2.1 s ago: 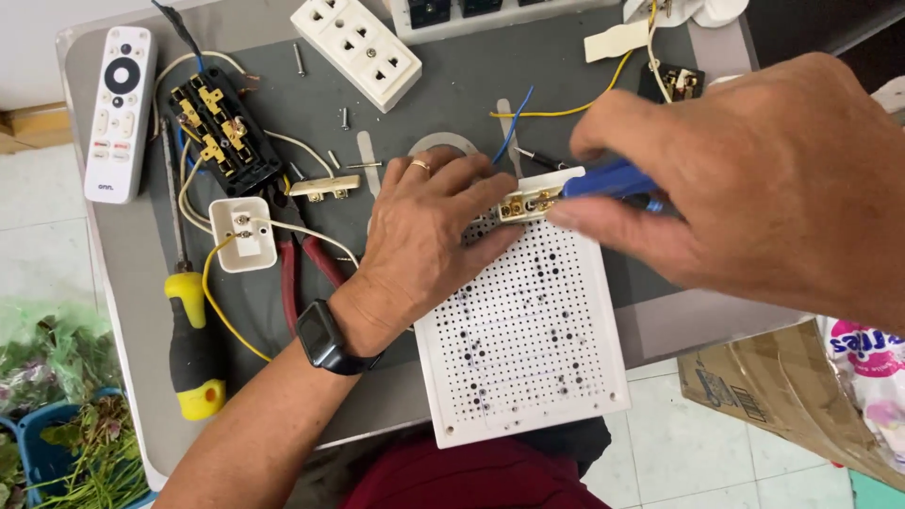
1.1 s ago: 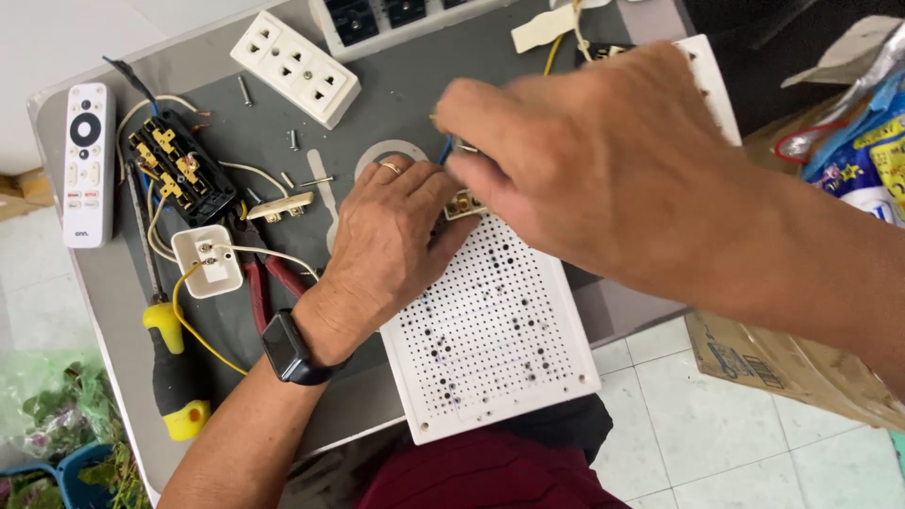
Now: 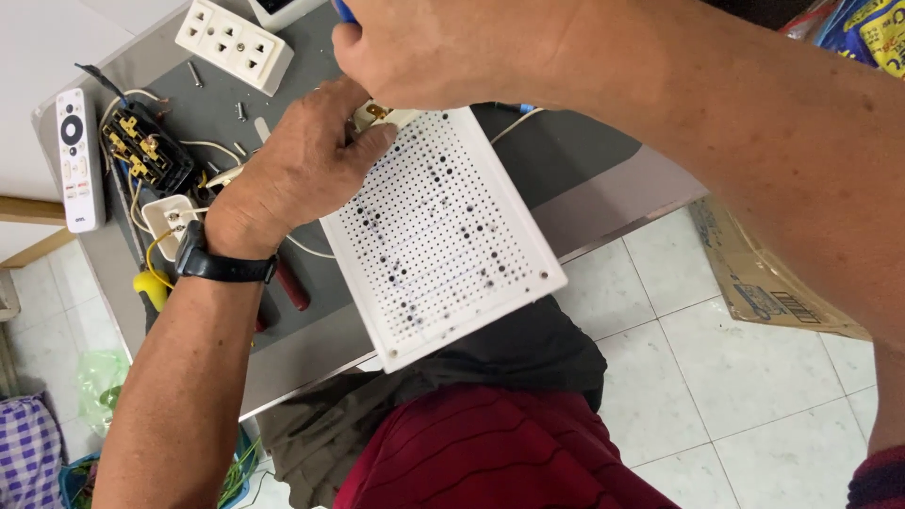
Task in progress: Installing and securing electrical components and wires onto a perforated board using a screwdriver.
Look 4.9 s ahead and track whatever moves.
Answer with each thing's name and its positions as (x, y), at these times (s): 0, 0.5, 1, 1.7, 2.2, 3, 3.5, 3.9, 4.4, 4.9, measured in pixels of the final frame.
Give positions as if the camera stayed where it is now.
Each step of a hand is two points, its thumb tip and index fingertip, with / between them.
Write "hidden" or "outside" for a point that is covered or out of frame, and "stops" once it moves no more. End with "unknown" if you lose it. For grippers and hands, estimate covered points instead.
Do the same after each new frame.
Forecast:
blue-handled screwdriver: (344, 10) (363, 6) (481, 162) (598, 314) (593, 312) (592, 307) (594, 308) (635, 252) (479, 75) (443, 79)
white perforated board: (431, 233) (427, 223) (449, 224) (451, 251) (451, 247) (449, 244) (457, 243) (465, 245) (460, 245) (458, 247)
cream fuse holder with brass terminals: (379, 113) (360, 88) (394, 90) (407, 124) (421, 129) (410, 121) (420, 123) (425, 132) stops
left hand: (388, 128)/(401, 108) (379, 104)/(392, 86) (396, 119)/(410, 94) (405, 147)/(409, 117) (403, 149)/(415, 111) (409, 140)/(406, 107) (415, 144)/(407, 111) (421, 154)/(411, 122) (424, 156)/(418, 123) (427, 159)/(416, 128)
right hand: (413, 15)/(414, 34) (433, 19)/(447, 38) unknown

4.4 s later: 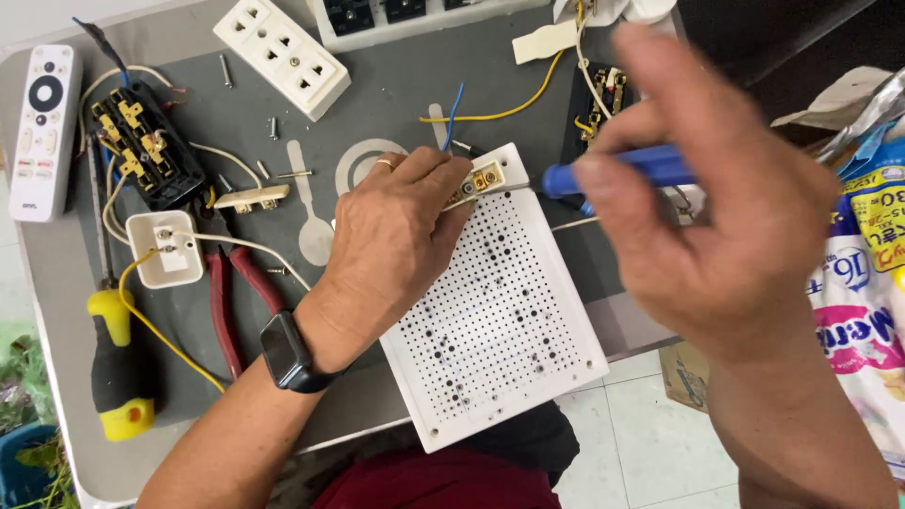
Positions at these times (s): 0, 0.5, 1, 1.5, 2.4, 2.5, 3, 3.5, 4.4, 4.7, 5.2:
blue-handled screwdriver: (594, 175) (547, 164) (515, 158) (487, 152) (520, 139) (517, 141) (455, 101) (606, 89) (605, 107) (575, 102) (608, 152)
white perforated board: (488, 304) (485, 307) (480, 314) (477, 319) (485, 296) (492, 304) (519, 307) (527, 315) (543, 293) (524, 293) (478, 294)
cream fuse holder with brass terminals: (474, 182) (478, 184) (439, 195) (448, 192) (487, 173) (487, 175) (487, 178) (488, 182) (513, 185) (508, 177) (502, 173)
left hand: (465, 203)/(466, 170) (467, 208)/(464, 174) (459, 219)/(420, 170) (450, 213)/(447, 175) (455, 210)/(442, 177) (459, 209)/(446, 179) (469, 199)/(452, 184) (532, 191)/(528, 175) (531, 200)/(532, 162) (516, 201)/(523, 159) (463, 202)/(459, 153)
right hand: (599, 141)/(651, 41) (524, 154)/(530, 70) (484, 144)/(435, 133) (460, 163)/(465, 107) (497, 153)/(518, 108) (490, 165)/(534, 120) (453, 144)/(526, 118) (597, 100)/(617, 84) (620, 133)/(588, 84) (609, 128)/(570, 74) (625, 121)/(641, 119)

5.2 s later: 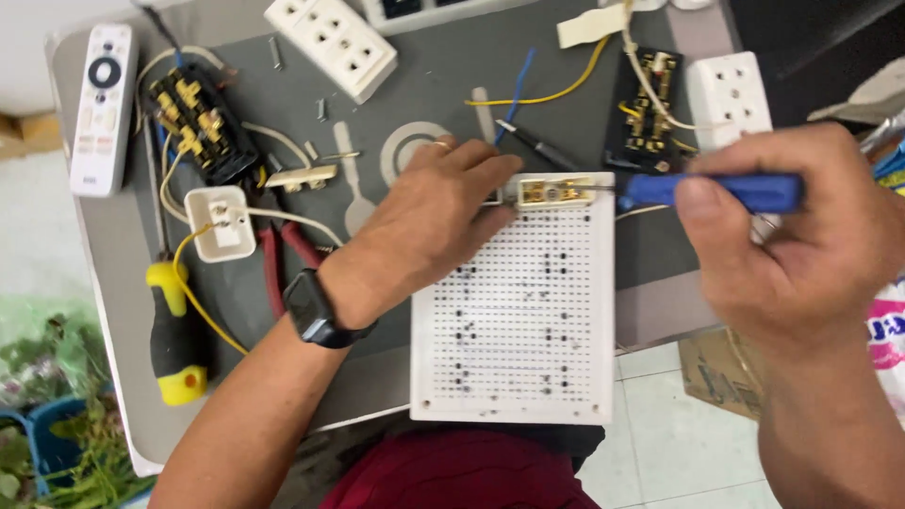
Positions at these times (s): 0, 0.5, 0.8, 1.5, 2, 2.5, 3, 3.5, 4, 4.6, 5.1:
blue-handled screwdriver: (676, 191) (663, 183) (648, 184) (641, 186) (620, 182) (599, 178) (568, 208) (581, 183) hidden hidden hidden
white perforated board: (513, 304) (516, 306) (520, 315) (530, 311) (523, 315) (522, 315) (518, 314) (519, 316) (517, 321) (523, 322) (462, 373)
cream fuse holder with brass terminals: (554, 192) (554, 192) (554, 192) (558, 191) (553, 192) (548, 194) (548, 194) (548, 194) (548, 194) (539, 195) (473, 244)
left hand: (514, 213)/(518, 164) (506, 235)/(498, 153) (524, 228)/(526, 171) (528, 218)/(530, 178) (526, 215)/(526, 182) (514, 227)/(524, 167) (518, 244)/(511, 179) (517, 243)/(509, 192) (515, 249)/(511, 187) (529, 231)/(509, 189) (487, 269)/(470, 244)
right hand: (701, 165)/(715, 165) (654, 189)/(661, 156) (636, 197)/(643, 144) (626, 207)/(631, 179) (727, 182)/(657, 225) (616, 177)/(621, 159) (592, 233)/(603, 197) (619, 209)/(643, 186) (648, 180)/(626, 204) (639, 181)/(632, 214) (569, 234)/(568, 274)

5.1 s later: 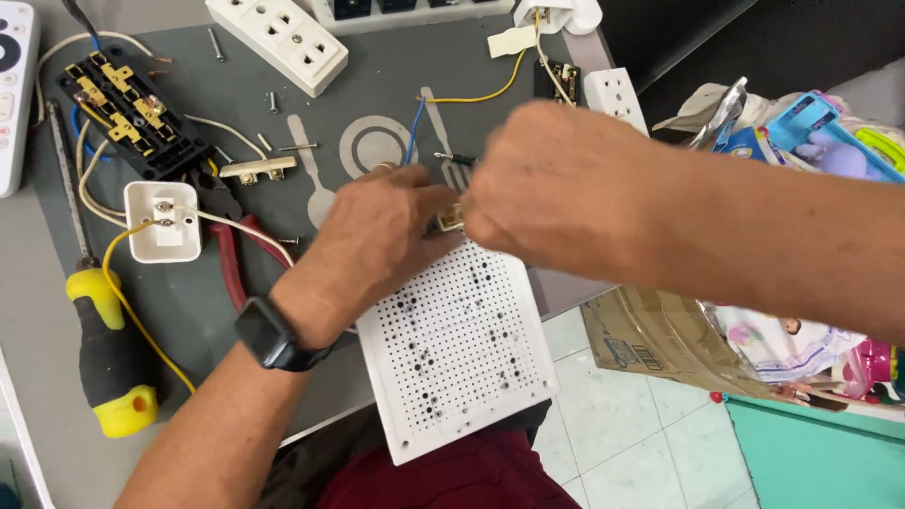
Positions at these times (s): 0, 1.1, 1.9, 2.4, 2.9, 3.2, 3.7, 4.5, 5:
blue-handled screwdriver: hidden hidden (491, 207) (528, 210) (568, 213) (594, 215) (585, 289) (576, 361) (571, 355)
white perforated board: (452, 339) (454, 342) (446, 342) (453, 344) (453, 348) (454, 340) (464, 347) (473, 322) (486, 310)
cream fuse holder with brass terminals: (451, 216) (458, 225) (452, 225) (460, 224) (461, 230) (471, 224) (478, 216) (490, 203) (507, 200)
left hand: (464, 240)/(444, 220) (442, 234)/(433, 237) (406, 267)/(434, 217) (418, 236)/(449, 210) (422, 244)/(462, 211) (444, 248)/(471, 210) (475, 220)/(445, 248) (455, 232)/(458, 219) (492, 223)/(486, 194)
right hand: (543, 190)/(547, 223) (532, 220)/(532, 239) (488, 221)/(502, 216) (498, 232)/(518, 226) (505, 229)/(529, 221) (510, 235)/(534, 244) (564, 214)/(549, 244) (542, 370)/(547, 358) (530, 366)/(552, 391)

